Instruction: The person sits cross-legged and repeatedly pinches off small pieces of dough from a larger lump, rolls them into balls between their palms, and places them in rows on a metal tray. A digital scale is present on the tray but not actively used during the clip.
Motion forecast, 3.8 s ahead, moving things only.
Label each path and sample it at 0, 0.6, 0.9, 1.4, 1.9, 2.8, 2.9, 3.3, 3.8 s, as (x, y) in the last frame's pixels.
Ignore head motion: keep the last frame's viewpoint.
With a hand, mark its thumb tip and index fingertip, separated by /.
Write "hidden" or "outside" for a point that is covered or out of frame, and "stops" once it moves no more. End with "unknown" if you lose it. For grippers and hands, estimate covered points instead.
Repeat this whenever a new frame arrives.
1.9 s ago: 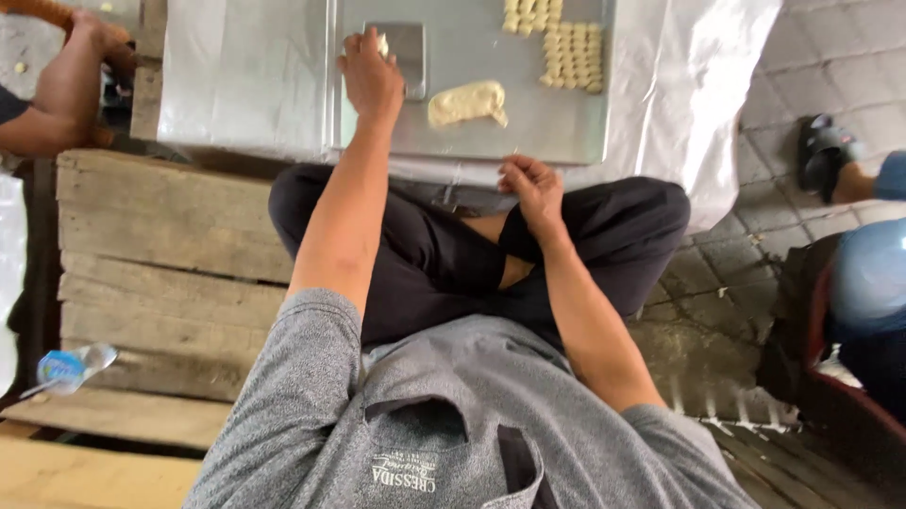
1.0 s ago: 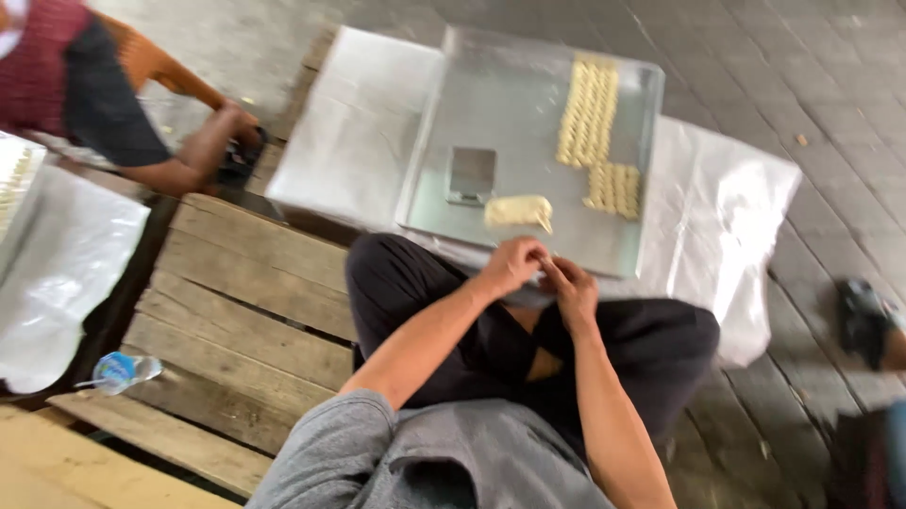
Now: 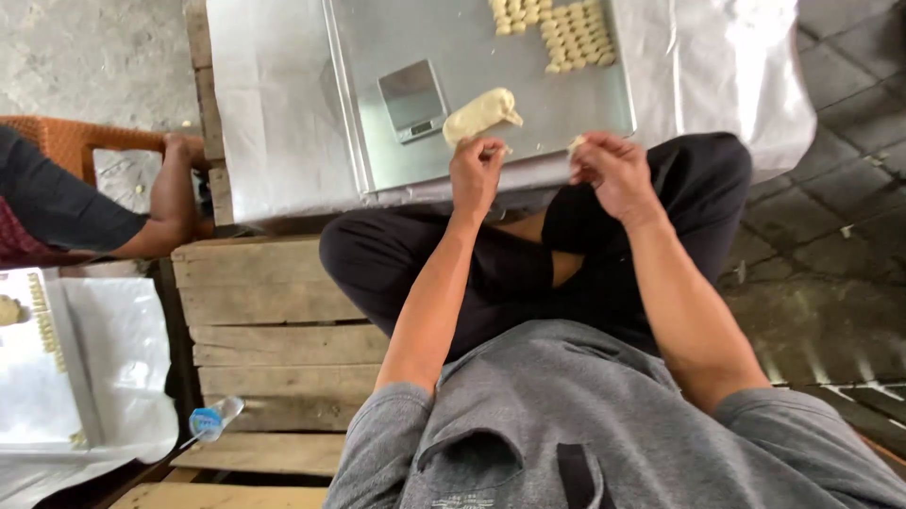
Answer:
black smartphone: hidden hidden hidden hidden hidden (375, 351) (388, 380) (388, 380) (373, 353)
left hand: (500, 149)/(501, 144) (519, 107)/(516, 102) (500, 123)/(496, 115) (419, 228)/(403, 211) (396, 337)/(373, 316) (381, 337)/(354, 321) (365, 317)/(322, 324) (336, 306)/(309, 302) (363, 353)/(382, 349)

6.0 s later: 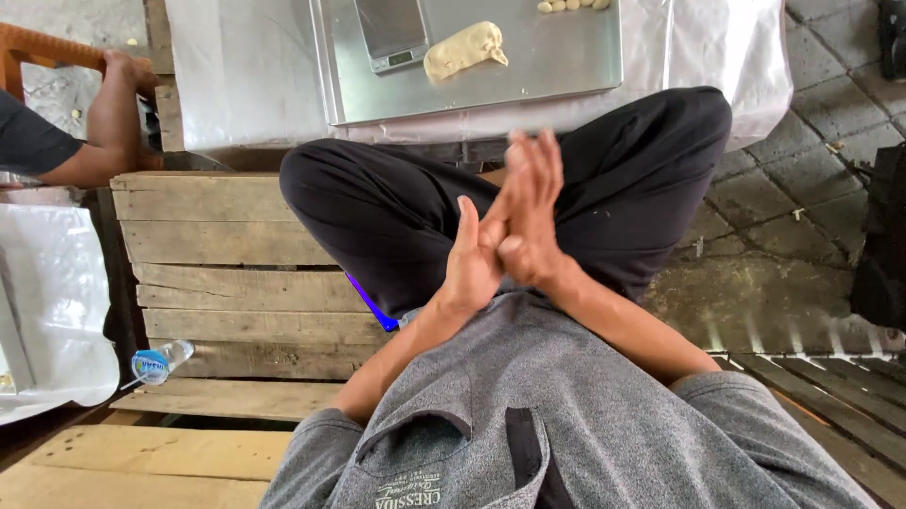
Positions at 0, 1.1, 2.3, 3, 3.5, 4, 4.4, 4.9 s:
left hand: (471, 211)/(524, 186) (472, 200)/(516, 198) (447, 199)/(509, 121) outside outside outside outside outside
right hand: (508, 244)/(518, 152) (480, 224)/(491, 149) (420, 176)/(519, 121) (458, 36)/outside (455, 28)/outside (488, 3)/outside (487, 20)/outside outside

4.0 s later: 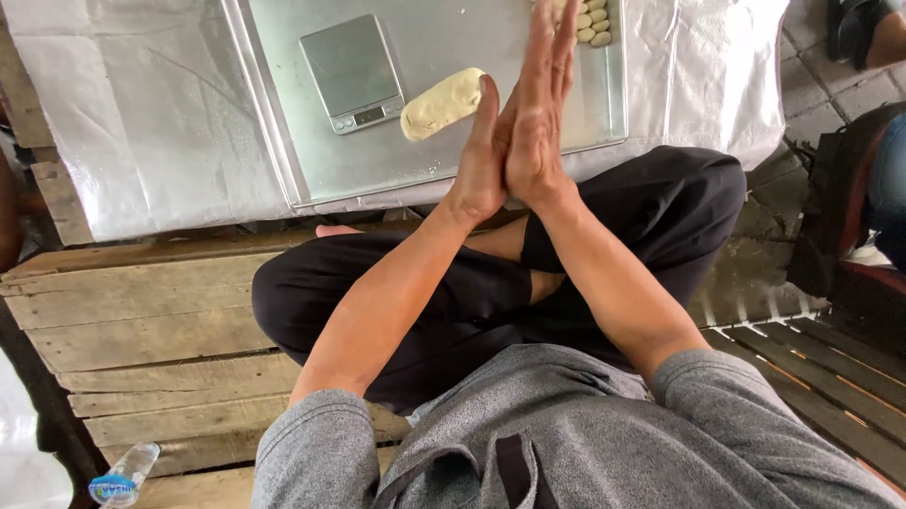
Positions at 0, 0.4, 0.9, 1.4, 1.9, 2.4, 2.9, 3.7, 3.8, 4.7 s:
small dough piece: hidden hidden (508, 140) (512, 129) (554, 116) (525, 107) (565, 86) hidden hidden hidden
left hand: (482, 82)/(547, 54) (481, 109)/(529, 54) (492, 83)/(540, 76) (481, 77)/(545, 67) (548, 121)/(548, 108) (534, 118)/(528, 99) (562, 91)/(569, 77) (575, 38)/(589, 44) (575, 42)/(588, 47) (473, 116)/(462, 58)
right hand: (517, 126)/(544, 30) (512, 138)/(536, 53) (558, 60)/(565, 7) (508, 134)/(513, 120) (548, 132)/(554, 111) (671, 37)/(717, 24) (667, 37)/(710, 29) (663, 36)/(707, 28) (662, 36)/(707, 27) (518, 78)/(529, 40)

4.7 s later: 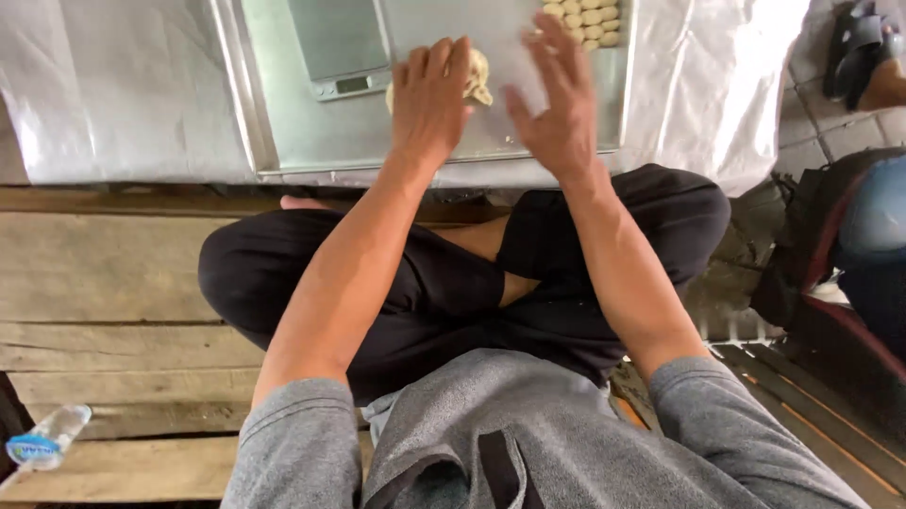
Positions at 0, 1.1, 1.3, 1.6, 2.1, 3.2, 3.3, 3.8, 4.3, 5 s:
large dough lump: (442, 85) (454, 42) (454, 50) (455, 53) (455, 53) (455, 53) (455, 53) (458, 68) (443, 95) (443, 95)
small dough piece: hidden (474, 36) (500, 16) (475, 20) (360, 19) (483, 26) (484, 25) (492, 21) (486, 23) (489, 31)
left hand: (467, 103)/(463, 38) (460, 65)/(467, 25) (464, 69)/(457, 25) (478, 38)/(467, 7) (346, 18)/(354, 11) (474, 30)/(477, 21) (474, 31)/(477, 18) (459, 59)/(455, 58) (480, 33)/(478, 17) (477, 21)/(477, 26)
right hand: (519, 69)/(536, 29) (479, 44)/(479, 41) (507, 21)/(503, 11) (486, 29)/(488, 8) (486, 26)/(483, 17) (478, 38)/(481, 19) (479, 35)/(485, 26) (489, 27)/(487, 15) (485, 33)/(490, 25) (493, 38)/(489, 29)

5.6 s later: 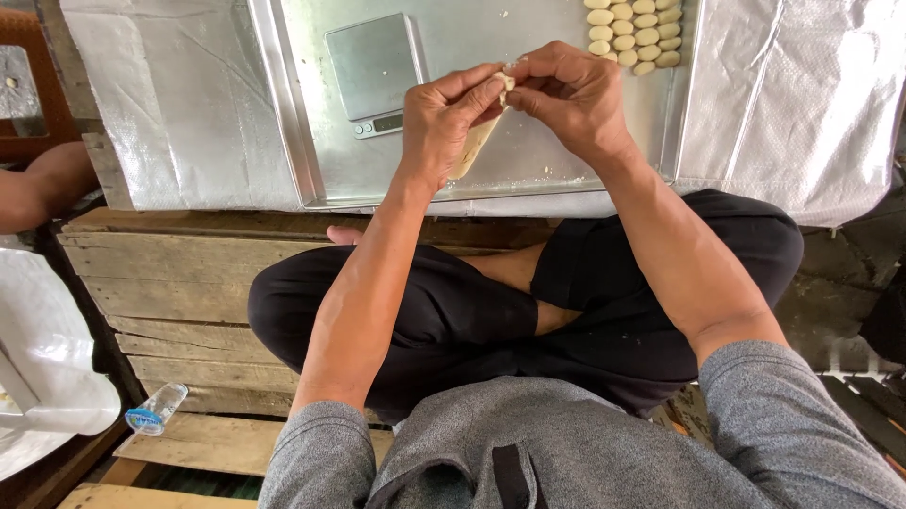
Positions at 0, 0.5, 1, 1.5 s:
left hand: (502, 86)/(501, 67) (505, 82)/(527, 97) (592, 214)/(603, 189) (562, 422)/(601, 393)
right hand: (503, 96)/(510, 77) (507, 101)/(521, 90) (653, 168)/(629, 136) outside/(584, 444)

